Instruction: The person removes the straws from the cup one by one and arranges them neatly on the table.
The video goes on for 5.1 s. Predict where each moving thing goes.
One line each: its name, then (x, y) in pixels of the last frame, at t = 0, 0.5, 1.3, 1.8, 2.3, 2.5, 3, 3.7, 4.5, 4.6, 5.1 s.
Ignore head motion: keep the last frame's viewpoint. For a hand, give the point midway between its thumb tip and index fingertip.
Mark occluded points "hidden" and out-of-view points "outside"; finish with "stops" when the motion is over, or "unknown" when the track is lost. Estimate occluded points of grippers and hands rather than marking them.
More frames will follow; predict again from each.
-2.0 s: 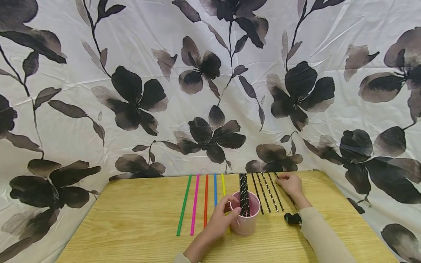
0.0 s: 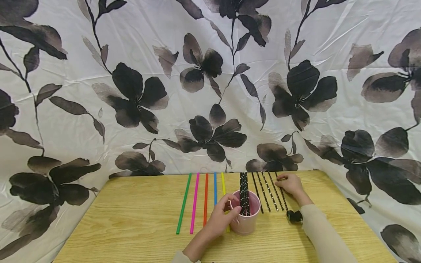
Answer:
right hand: (269, 180) (269, 180) (269, 179) (269, 179) (270, 180) (270, 180) (271, 175) (245, 168) (236, 180) (235, 181) (236, 184)

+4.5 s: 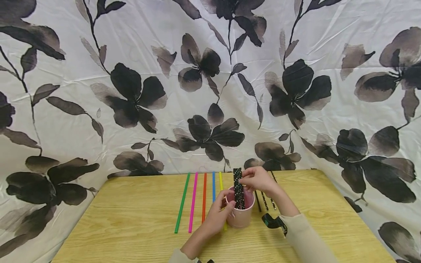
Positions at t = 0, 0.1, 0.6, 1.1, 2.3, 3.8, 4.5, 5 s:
black patterned paper straw: (242, 189) (242, 189) (243, 188) (249, 173) (271, 229) (273, 242) stops
right hand: (234, 179) (233, 179) (234, 182) (244, 158) (257, 204) (258, 225) stops

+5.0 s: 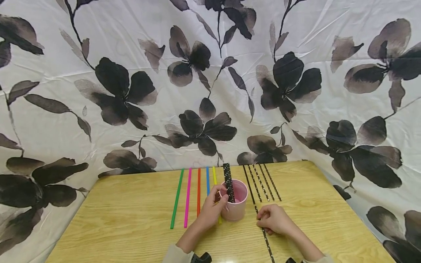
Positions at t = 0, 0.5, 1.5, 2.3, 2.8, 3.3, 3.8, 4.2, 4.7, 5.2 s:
right hand: (249, 220) (250, 220) (251, 221) (252, 220) (251, 220) (250, 219) (250, 220) (250, 219) (247, 195) (227, 170)

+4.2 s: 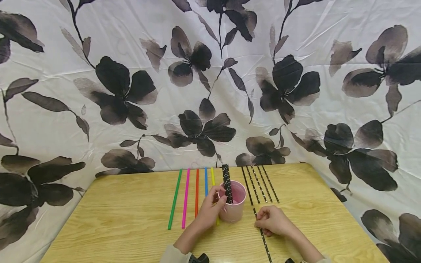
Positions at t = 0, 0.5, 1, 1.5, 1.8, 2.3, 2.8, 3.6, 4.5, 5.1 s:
black patterned paper straw: (230, 184) (230, 184) (230, 184) (230, 183) (230, 183) (235, 161) (257, 157) (270, 196) (273, 228) (275, 235)
right hand: (249, 220) (246, 196) (227, 170) (223, 176) (221, 176) (231, 146) (254, 138) (258, 172) (256, 203) (256, 210)

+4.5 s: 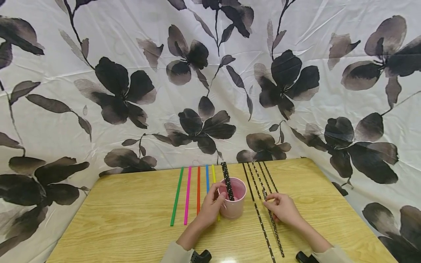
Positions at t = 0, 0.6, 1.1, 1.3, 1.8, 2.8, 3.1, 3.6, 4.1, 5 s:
right hand: (257, 200) (257, 207) (256, 209) (256, 209) (257, 210) (256, 211) (256, 211) (257, 208) (245, 179) (220, 167)

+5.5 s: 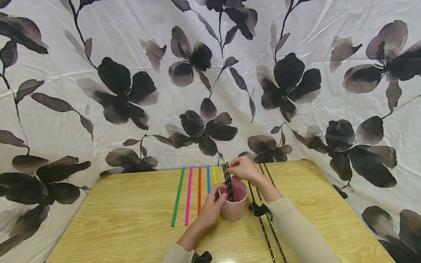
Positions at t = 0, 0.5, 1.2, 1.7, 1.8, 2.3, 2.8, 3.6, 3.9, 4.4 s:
black patterned paper straw: (230, 182) (232, 166) (274, 174) (283, 204) (284, 209) (285, 224) (285, 231) (282, 233) (280, 233) (284, 233)
right hand: (222, 170) (230, 147) (262, 147) (264, 174) (264, 180) (264, 197) (265, 204) (265, 209) stops

